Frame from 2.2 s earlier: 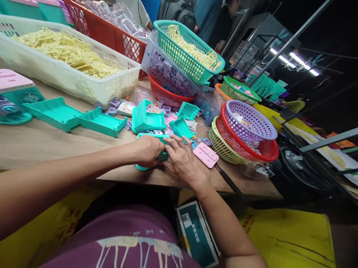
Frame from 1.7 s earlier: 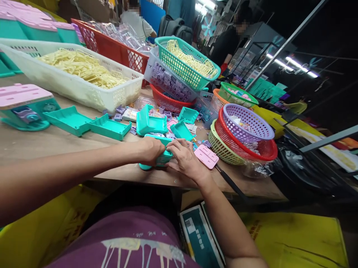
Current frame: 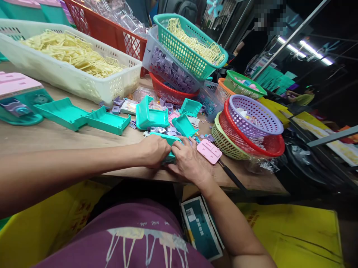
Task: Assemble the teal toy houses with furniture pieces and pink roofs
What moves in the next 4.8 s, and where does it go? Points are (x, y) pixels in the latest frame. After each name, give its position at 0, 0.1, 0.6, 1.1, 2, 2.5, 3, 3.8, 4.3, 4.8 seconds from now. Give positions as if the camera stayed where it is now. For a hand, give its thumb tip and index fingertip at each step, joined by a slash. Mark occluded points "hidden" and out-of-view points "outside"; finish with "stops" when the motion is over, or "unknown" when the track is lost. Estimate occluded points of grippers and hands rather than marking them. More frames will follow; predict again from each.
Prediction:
teal toy house body: (168, 145) (170, 145) (165, 144) (168, 148) (161, 154) (165, 150) (165, 150) (165, 150) (169, 150) (164, 143)
left hand: (162, 160)/(160, 156) (163, 160)/(159, 156) (165, 161)/(167, 124) (165, 160)/(163, 134) (156, 167)/(161, 140) (161, 128)/(162, 124) (171, 127)/(171, 132) (181, 120)/(180, 122) (159, 153)/(156, 154) (166, 136)/(165, 141)
right hand: (169, 163)/(171, 154) (168, 163)/(172, 153) (167, 163)/(173, 151) (167, 161)/(172, 149) (179, 147)/(178, 138) (202, 129)/(203, 123) (188, 134)/(188, 125) (183, 130)/(183, 129) (185, 132)/(183, 130) (181, 134)/(183, 132)

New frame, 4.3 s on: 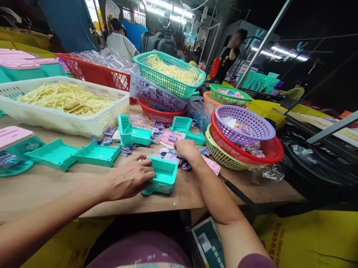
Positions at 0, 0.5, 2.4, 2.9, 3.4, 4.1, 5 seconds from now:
teal toy house body: (161, 176) (154, 170) (153, 160) (151, 166) (154, 163) stops
small purple furniture piece: hidden hidden hidden hidden (181, 174) (188, 177) (175, 166)
left hand: (150, 181)/(148, 184) (153, 164)/(155, 167) (152, 177)/(142, 172) (150, 180)/(137, 178) (155, 175)/(144, 177) (157, 179)/(143, 178) (154, 179)/(150, 175)
right hand: (179, 151)/(176, 149) (174, 154)/(177, 151) (151, 168)/(152, 172) (186, 157)/(186, 151) (187, 177)/(180, 172) (192, 180)/(188, 179) (174, 173)/(176, 163)

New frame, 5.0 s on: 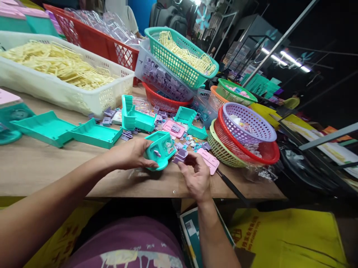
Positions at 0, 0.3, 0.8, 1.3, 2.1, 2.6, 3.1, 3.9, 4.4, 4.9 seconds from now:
teal toy house body: (160, 150) (157, 146) (155, 146) (155, 149) (150, 148) (149, 148) (152, 146) (154, 146) (154, 148) (143, 148)
small purple furniture piece: (181, 156) (160, 154) (158, 163) (155, 169) (154, 165) (154, 166) (161, 163) (161, 164) (159, 164) (139, 166)
left hand: (158, 166)/(153, 161) (157, 164)/(156, 160) (155, 165)/(150, 165) (152, 168)/(150, 169) (145, 170)/(149, 171) (144, 170)/(145, 170) (147, 166)/(155, 167) (159, 162)/(152, 164) (160, 168)/(153, 165) (141, 167)/(136, 173)
right hand: (179, 162)/(182, 152) (161, 161)/(164, 151) (158, 169)/(160, 159) (159, 173)/(156, 163) (159, 170)/(159, 160) (155, 172)/(158, 163) (162, 169)/(162, 160) (160, 170)/(162, 162) (157, 169)/(162, 163) (142, 171)/(143, 164)

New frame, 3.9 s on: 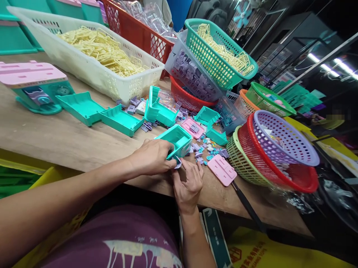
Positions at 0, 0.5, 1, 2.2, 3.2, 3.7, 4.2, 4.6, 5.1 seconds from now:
teal toy house body: (175, 143) (174, 144) (164, 142) (176, 156) (177, 163) (174, 162) (173, 165) (174, 160) (174, 157)
small purple furniture piece: (178, 163) (176, 162) (157, 160) (167, 167) (167, 180) (169, 178) (168, 178) (169, 168) (169, 170)
left hand: (176, 160)/(169, 161) (177, 167)/(169, 161) (159, 162)/(153, 166) (176, 172)/(163, 171) (163, 179)/(163, 172) (165, 179)/(167, 168) (165, 182)/(168, 169) (168, 175)/(170, 159) (166, 171)/(177, 140)
right hand: (176, 168)/(179, 161) (173, 167)/(179, 161) (159, 165)/(162, 158) (167, 174)/(183, 153) (171, 180)/(175, 174) (170, 180)/(176, 172) (169, 182)/(174, 171) (169, 175)/(176, 162) (170, 173)/(177, 167)

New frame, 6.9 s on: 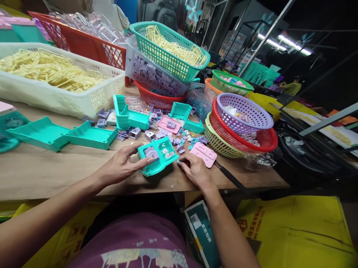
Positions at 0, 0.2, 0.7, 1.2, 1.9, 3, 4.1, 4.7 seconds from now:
teal toy house body: (158, 156) (162, 158) (165, 158) (168, 158) (173, 158) (156, 164) (151, 162) (151, 157)
small purple furniture piece: (151, 155) (152, 157) (150, 158) (151, 160) (154, 161) (146, 175) (133, 165) (129, 150)
tiny round blue toy door: hidden (180, 160) (181, 159) (157, 163) (154, 164) (147, 179) hidden (129, 152)
left hand: (155, 159)/(155, 151) (157, 163)/(158, 152) (157, 165)/(161, 156) (159, 168)/(157, 161) (161, 169)/(152, 164) (153, 178)/(155, 161) (146, 151)/(152, 138) (136, 124)/(146, 133)
right hand: (180, 162)/(179, 163) (180, 162)/(179, 163) (183, 159)/(181, 162) (164, 166)/(160, 166) (166, 166)/(161, 166) (158, 165)/(161, 150) (146, 149)/(141, 133) (144, 156)/(155, 128)

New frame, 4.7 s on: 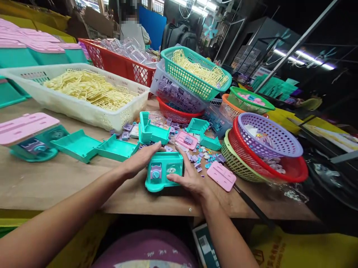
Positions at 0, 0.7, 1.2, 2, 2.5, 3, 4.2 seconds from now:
small purple furniture piece: (156, 173) (153, 184) (154, 188) (157, 194) (152, 198) hidden hidden
tiny round blue toy door: (156, 175) hidden hidden (157, 198) (152, 203) hidden hidden
left hand: (163, 146)/(168, 151) (167, 182)/(166, 154) (162, 186)/(166, 159) (170, 171)/(167, 153) (156, 144)/(161, 141) (118, 96)/(114, 93) (96, 69)/(98, 72)
right hand: (168, 178)/(177, 148) (167, 197)/(177, 153) (170, 193)/(170, 157) (167, 190)/(175, 161) (162, 160)/(151, 143) (119, 103)/(120, 99) (123, 85)/(127, 88)

